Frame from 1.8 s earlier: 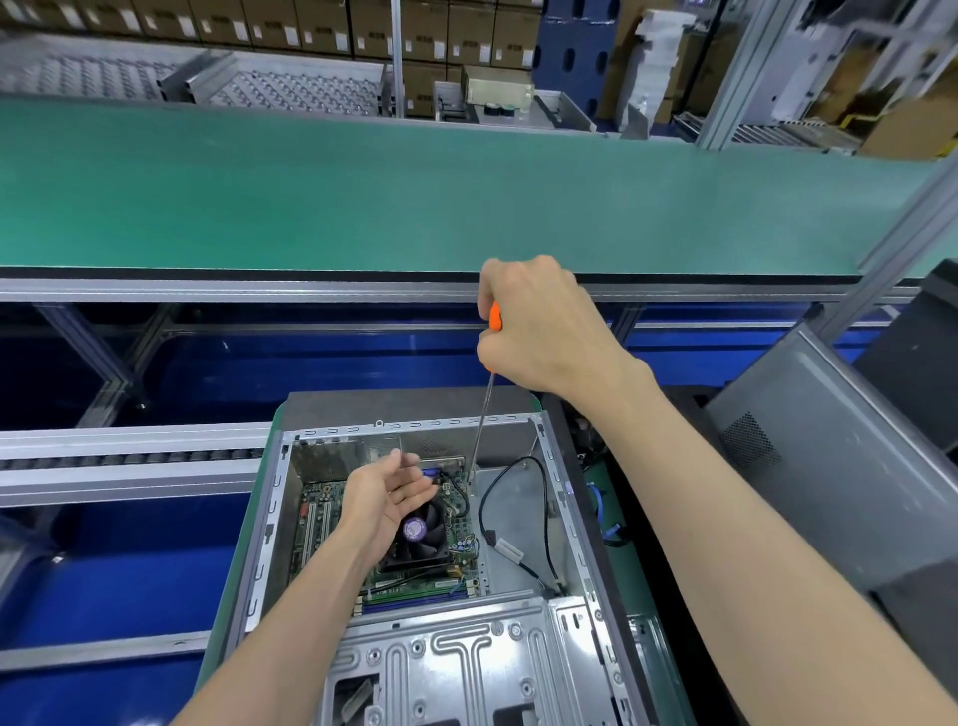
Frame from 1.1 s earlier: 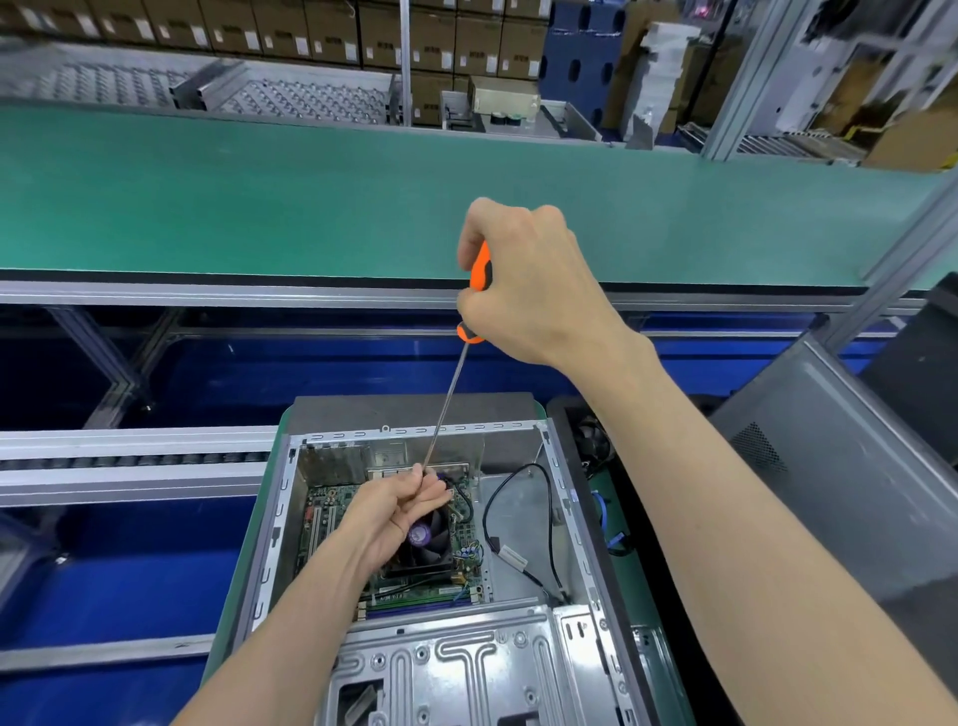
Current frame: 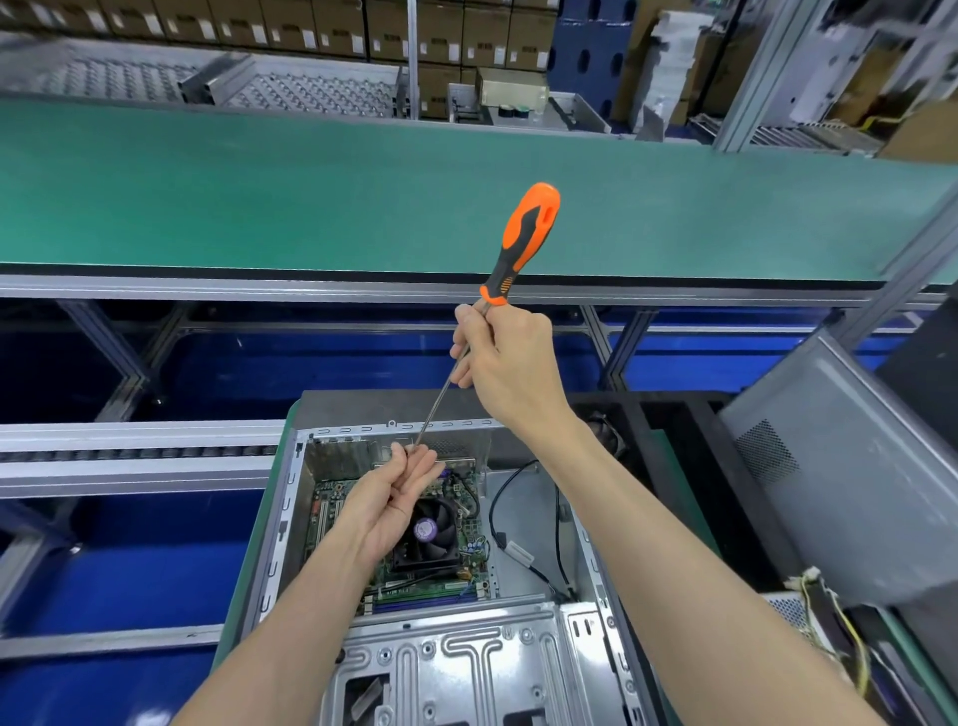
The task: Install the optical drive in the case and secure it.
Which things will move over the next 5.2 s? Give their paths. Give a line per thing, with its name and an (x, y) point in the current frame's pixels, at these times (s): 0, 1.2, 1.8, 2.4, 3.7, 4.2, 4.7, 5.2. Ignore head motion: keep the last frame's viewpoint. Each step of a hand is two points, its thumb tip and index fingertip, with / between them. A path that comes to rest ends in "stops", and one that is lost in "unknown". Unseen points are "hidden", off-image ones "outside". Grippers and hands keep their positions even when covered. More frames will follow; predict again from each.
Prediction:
orange and black screwdriver: (494, 293) (501, 290) (516, 315) (526, 300) (506, 356) (495, 373) (486, 376) (491, 360)
left hand: (402, 445)/(422, 451) (386, 439)/(403, 430) (394, 457)/(408, 462) (428, 453)/(438, 456) (445, 421)/(448, 430) (469, 422)/(471, 417) (457, 407)/(471, 392) (505, 361)/(478, 381)
right hand: (469, 303)/(460, 335) (473, 300)/(460, 340) (496, 319)/(487, 361) (504, 308)/(492, 347) (494, 365)/(496, 396) (483, 384)/(482, 399) (477, 384)/(482, 406) (490, 395)/(495, 404)

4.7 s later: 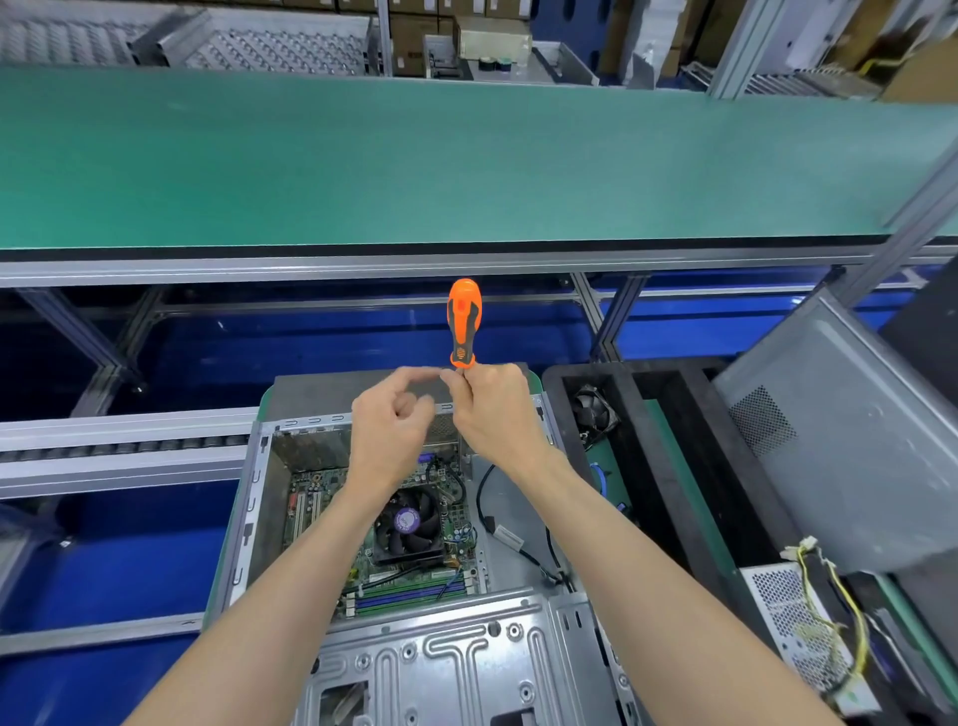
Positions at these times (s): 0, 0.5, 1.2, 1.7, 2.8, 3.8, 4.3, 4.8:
orange and black screwdriver: (463, 356) (465, 339) (474, 397) (465, 417) (471, 408) (473, 400) (478, 411) (482, 401)
left hand: (432, 392)/(446, 374) (480, 341)/(452, 364) (475, 445)/(466, 436) (463, 453)/(459, 455) (464, 452)/(461, 454) (456, 453)/(460, 451) (462, 451)/(463, 454) (454, 455)/(464, 454)
right hand: (453, 366)/(460, 390) (467, 378)/(471, 388) (452, 315)/(473, 318) (454, 363)/(459, 350) (462, 351)/(470, 339) (463, 339)/(471, 326) (467, 352)/(478, 338) (468, 341)/(485, 338)

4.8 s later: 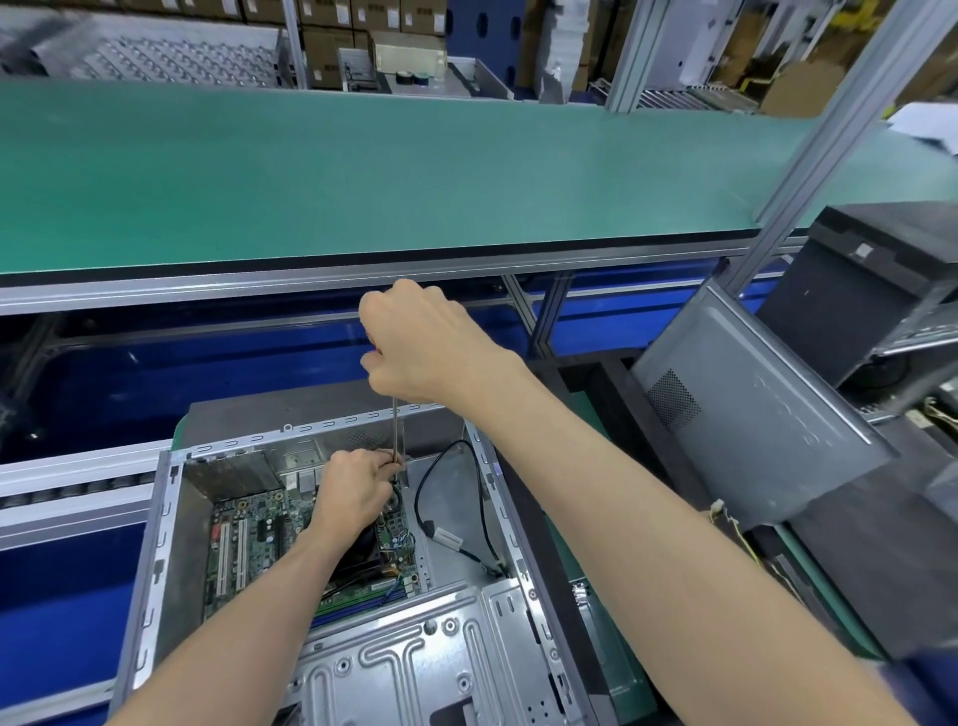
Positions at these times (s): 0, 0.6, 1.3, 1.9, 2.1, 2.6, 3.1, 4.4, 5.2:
orange and black screwdriver: (395, 403) (399, 402) (387, 400) (389, 406) (391, 385) (389, 345) (393, 343) (324, 302) (301, 327)
left hand: (386, 463)/(396, 461) (393, 459)/(397, 464) (394, 454)/(394, 453) (395, 457)/(393, 462) (394, 456)/(394, 457) (393, 458)/(393, 457) (287, 467)/(292, 481) (283, 480)/(283, 479) (282, 523)/(281, 460)
right hand: (378, 346)/(392, 341) (397, 357)/(389, 336) (377, 353)/(367, 326) (376, 356)/(372, 331) (375, 324)/(394, 318) (379, 350)/(379, 320) (370, 295)/(391, 264) (290, 298)/(307, 325) (264, 321)/(278, 346)

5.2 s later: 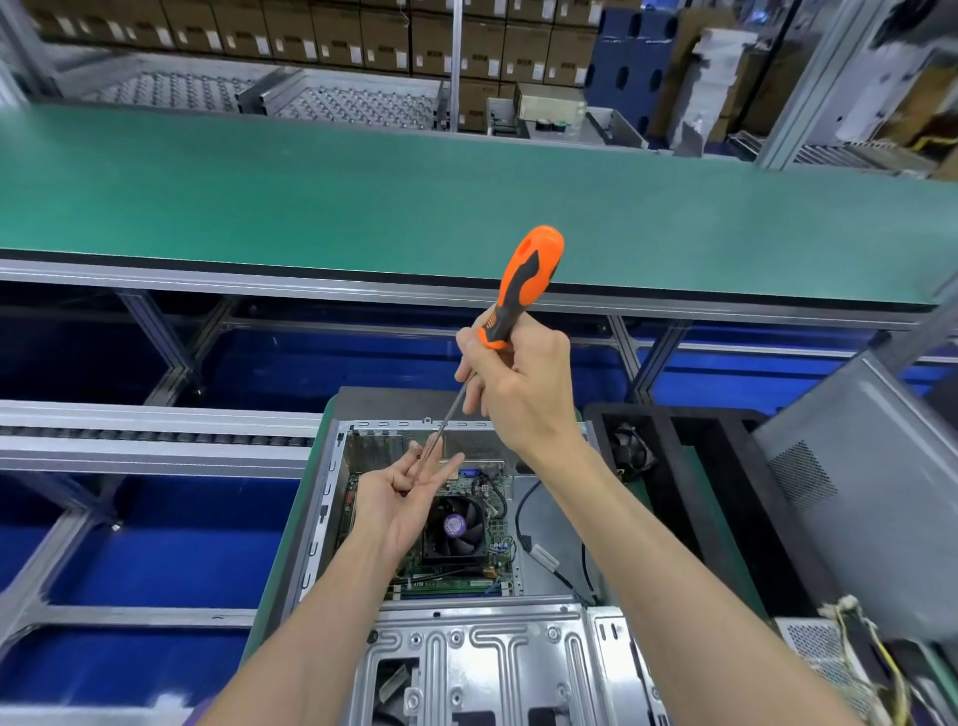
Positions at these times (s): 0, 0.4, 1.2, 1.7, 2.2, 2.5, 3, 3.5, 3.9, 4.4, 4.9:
orange and black screwdriver: (494, 335) (508, 336) (551, 294) (542, 297) (532, 305) (529, 313) (523, 295) (435, 341) (407, 343) (397, 350) (396, 353)
left hand: (416, 500)/(419, 447) (412, 496)/(418, 442) (423, 445)/(445, 452) (414, 440)/(433, 446) (410, 441)/(427, 437) (399, 441)/(416, 434) (385, 461)/(414, 476) (424, 420)/(420, 415) (412, 424)/(405, 421) (408, 425)/(398, 423) (406, 429)/(395, 432)
right hand: (469, 327)/(473, 348) (483, 326)/(482, 352) (525, 281)/(524, 311) (517, 282)/(515, 313) (507, 292)/(505, 319) (503, 303)/(502, 324) (501, 285)/(501, 312) (413, 336)/(431, 350) (387, 312)/(401, 282) (375, 348)/(389, 323) (375, 352)/(388, 327)

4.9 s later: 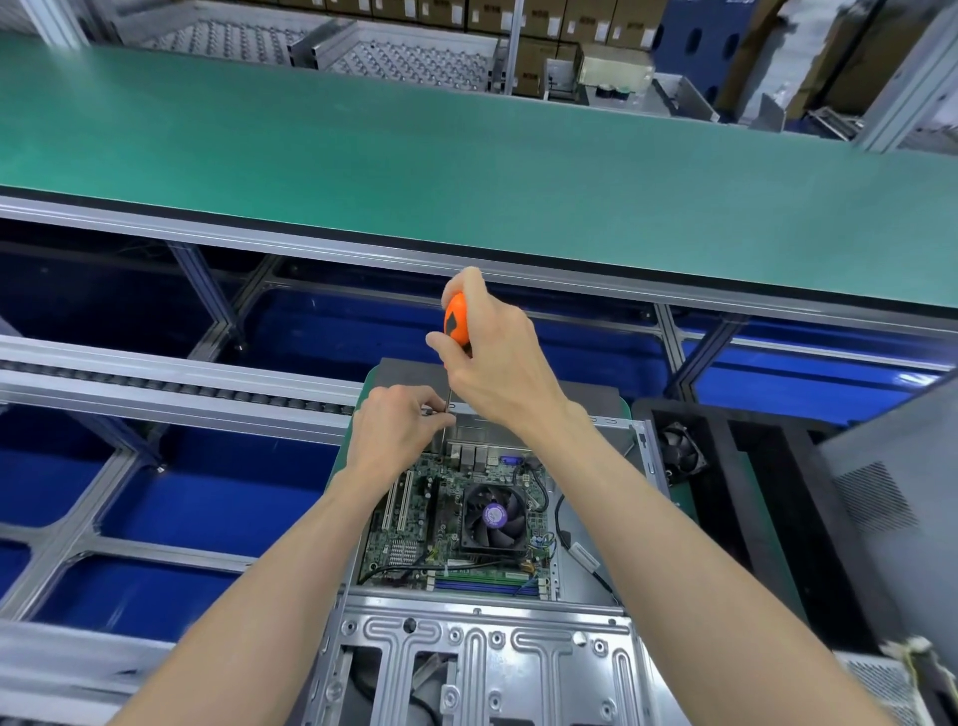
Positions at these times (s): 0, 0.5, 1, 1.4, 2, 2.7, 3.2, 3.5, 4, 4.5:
orange and black screwdriver: (458, 334) (450, 390) (452, 397) (450, 400) (447, 403) (451, 402) stops
left hand: (453, 412)/(442, 414) (455, 418)/(443, 418) (450, 417)/(445, 425) (450, 418)/(441, 428) (451, 417)/(440, 423) (453, 418)/(442, 426) (450, 419)/(435, 429) (449, 418)/(435, 428) (447, 420)/(432, 436) (449, 421)/(430, 436)
right hand: (434, 331)/(452, 304) (426, 318)/(450, 318) (439, 346)/(450, 330) (433, 336)/(449, 325) (444, 358)/(442, 335) (438, 348)/(439, 322) (436, 338)/(451, 331) (434, 334)/(453, 324) (450, 340)/(458, 327) (452, 351)/(450, 325)

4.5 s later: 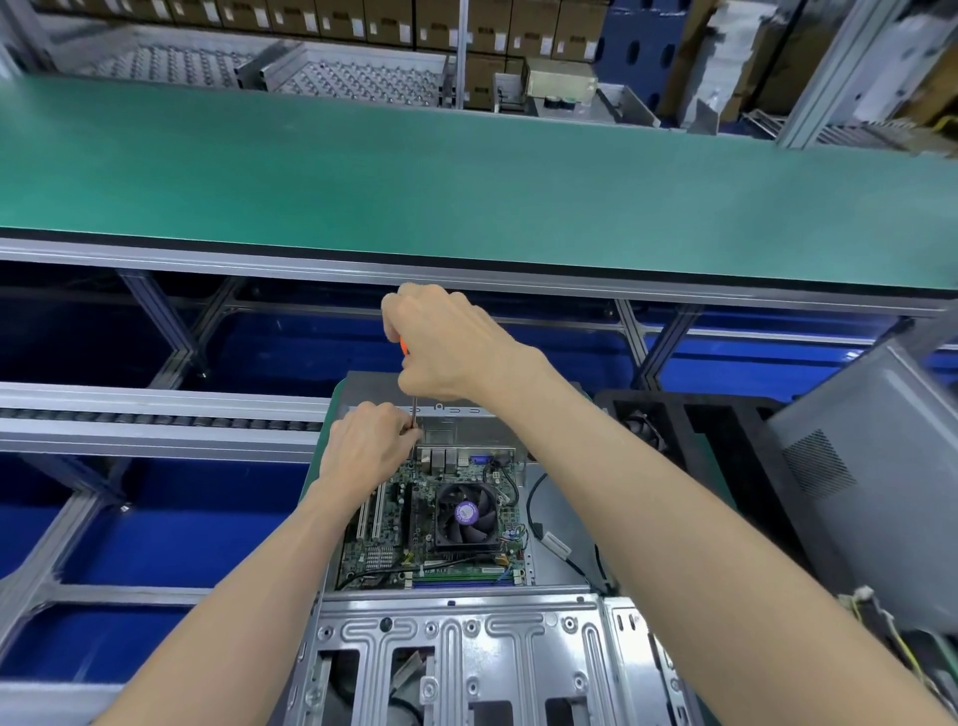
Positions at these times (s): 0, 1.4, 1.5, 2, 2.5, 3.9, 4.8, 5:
right hand: (406, 354)/(402, 330) (392, 336)/(407, 319) (398, 360)/(393, 327) (391, 329)/(406, 323) (402, 358)/(398, 332) (400, 344)/(406, 325) (399, 352)/(399, 324) (387, 342)/(408, 320)

